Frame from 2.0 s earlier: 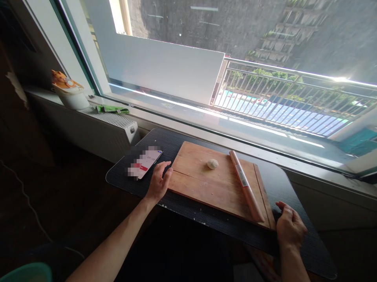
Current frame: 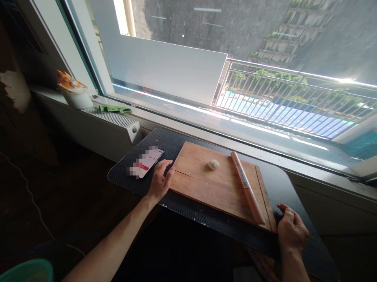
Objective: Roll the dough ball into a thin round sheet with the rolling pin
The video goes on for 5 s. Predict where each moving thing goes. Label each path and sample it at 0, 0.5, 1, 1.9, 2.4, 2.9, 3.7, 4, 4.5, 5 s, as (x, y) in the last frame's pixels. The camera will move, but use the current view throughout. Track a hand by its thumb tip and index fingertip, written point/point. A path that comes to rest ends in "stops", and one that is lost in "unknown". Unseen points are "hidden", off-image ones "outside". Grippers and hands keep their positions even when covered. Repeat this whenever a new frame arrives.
pale piece of dough: (214, 164) (215, 164) (224, 166) (227, 164) (229, 163) (234, 170) (224, 166) (220, 165) (219, 169) (219, 172)
left hand: (172, 166)/(173, 161) (218, 160)/(213, 161) (221, 170)/(222, 167) (196, 154)/(195, 157) (232, 164)/(229, 163) (234, 167)/(231, 167) (212, 192)/(213, 189) (221, 166)/(216, 169) (223, 176)/(221, 172) (218, 171)/(213, 175)
right hand: (287, 209)/(278, 205) (288, 209)/(277, 204) (285, 205)/(275, 201) (247, 177)/(247, 171) (247, 181)/(247, 174) (247, 180)/(246, 177) (246, 180)/(246, 176) (246, 180)/(247, 174) (245, 180)/(247, 176) (236, 170)/(231, 171)

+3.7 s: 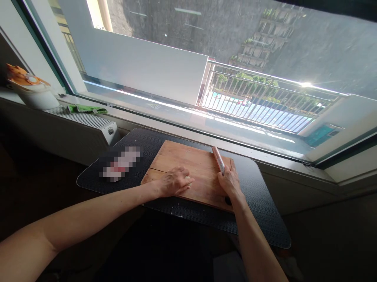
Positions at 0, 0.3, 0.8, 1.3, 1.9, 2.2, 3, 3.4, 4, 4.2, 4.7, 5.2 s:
pale piece of dough: (201, 161) (197, 160) (196, 163) (196, 166) (194, 164) hidden hidden hidden hidden (191, 168) (195, 172) (195, 174)
wooden rolling pin: (224, 174) (224, 173) (224, 173) (224, 174) (225, 175) (225, 175) (225, 175) (225, 175) (225, 175) (225, 176) (206, 164) (198, 165)
left hand: (189, 185)/(191, 182) (197, 160)/(194, 163) (201, 170)/(200, 166) (195, 165)/(191, 170) (192, 164)/(188, 166) (185, 151)/(185, 156) (175, 141)/(177, 142) (171, 136)/(173, 138) (173, 143)/(175, 145) (182, 158)/(179, 162) (194, 170)/(193, 172) (193, 176)/(196, 177)
right hand: (221, 171)/(222, 168) (222, 172)/(222, 166) (220, 171)/(223, 168) (211, 163)/(207, 164) (196, 158)/(194, 161) (187, 152)/(191, 148) (186, 155)/(191, 150) (175, 152)/(182, 146) (182, 150)/(186, 144) (208, 154)/(207, 150) (199, 163)/(198, 164) (199, 154)/(197, 154)

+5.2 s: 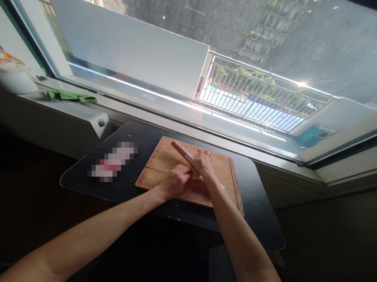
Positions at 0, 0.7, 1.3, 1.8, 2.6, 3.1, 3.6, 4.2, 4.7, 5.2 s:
left hand: (192, 176)/(195, 177) (190, 177)/(196, 177) (190, 176)/(195, 176) (192, 174)/(195, 176) (189, 184)/(197, 180) (190, 183)/(196, 180) (191, 183)/(197, 181) (191, 184)/(197, 181) (190, 184)/(197, 180) (196, 179)/(198, 178)
right hand: (198, 153)/(196, 152) (201, 151)/(200, 149) (193, 153)/(192, 154) (191, 151)/(193, 158) (197, 156)/(196, 157) (193, 154)/(195, 160) (197, 160)/(194, 163) (192, 160)/(193, 156) (194, 156)/(194, 156) (194, 156)/(192, 155)

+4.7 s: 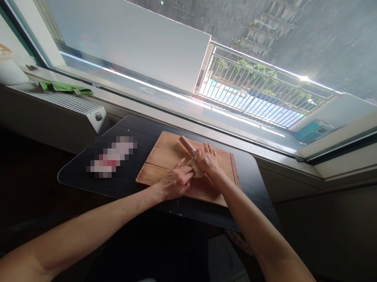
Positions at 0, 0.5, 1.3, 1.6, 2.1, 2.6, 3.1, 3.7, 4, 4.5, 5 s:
pale piece of dough: (197, 169) (197, 173) (197, 169) (196, 169) (199, 167) (197, 166) (191, 165) stops
wooden rolling pin: (202, 161) (200, 162) (204, 158) (207, 157) (216, 165) (204, 160) (197, 159) (194, 162) (193, 163) (197, 155) (195, 157)
left hand: (191, 180)/(198, 176) (197, 175)/(199, 174) (189, 178)/(197, 176) (189, 176)/(197, 173) (195, 160)/(192, 162) (195, 169)/(199, 168) (188, 174)/(193, 172) (188, 174)/(191, 171) stops
right hand: (195, 152)/(195, 152) (194, 152)/(193, 150) (196, 151)/(197, 148) (198, 149)/(199, 147) (210, 160)/(210, 162) (197, 150)/(197, 157) (191, 149)/(189, 152) (189, 150)/(190, 146) (188, 150)/(190, 146) (191, 146)/(191, 147) (190, 146)/(190, 146)

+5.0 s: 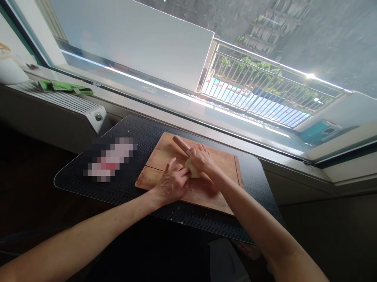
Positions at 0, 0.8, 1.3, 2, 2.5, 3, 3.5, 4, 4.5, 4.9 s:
pale piece of dough: (193, 168) (192, 171) (194, 166) (194, 165) (192, 167) (192, 168) (194, 165) (192, 171) (198, 161) (195, 163)
wooden rolling pin: (197, 159) (195, 161) (201, 155) (201, 155) (199, 156) (197, 156) (204, 154) (195, 156) (209, 157) (222, 167)
left hand: (190, 179)/(193, 177) (190, 178)/(193, 177) (190, 178)/(192, 178) (189, 179)/(191, 178) (190, 179)/(191, 178) (190, 179)/(192, 178) (190, 179)/(192, 178) (190, 179)/(192, 178) (192, 157)/(191, 160) (195, 160)/(196, 156)

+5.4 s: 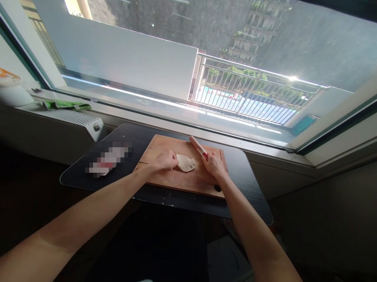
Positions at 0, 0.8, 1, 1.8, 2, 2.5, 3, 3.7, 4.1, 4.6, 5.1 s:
pale piece of dough: (186, 163) (178, 164) (182, 162) (178, 163) (183, 161) (183, 162) (181, 162) (181, 162) (178, 162) (183, 160) (188, 165)
wooden rolling pin: (208, 158) (183, 160) (187, 156) (184, 158) (189, 153) (189, 153) (208, 171) (213, 176) (211, 179) (212, 167) (209, 168)
left hand: (177, 161)/(174, 165) (178, 178)/(182, 167) (179, 178)/(181, 167) (180, 178)/(182, 168) (179, 178)/(181, 168) (179, 178)/(181, 168) (179, 178)/(182, 168) (179, 178)/(182, 168) (179, 178)/(182, 168) (179, 177)/(182, 168) (188, 158)/(186, 154)
right hand: (204, 156)/(206, 156) (180, 153)/(180, 153) (184, 149)/(185, 152) (182, 148)/(186, 144) (186, 145)/(191, 143) (178, 143)/(181, 144) (203, 171)/(201, 167) (184, 146)/(188, 144) (183, 147)/(186, 144) (188, 144)/(192, 141) (192, 151)/(195, 155)

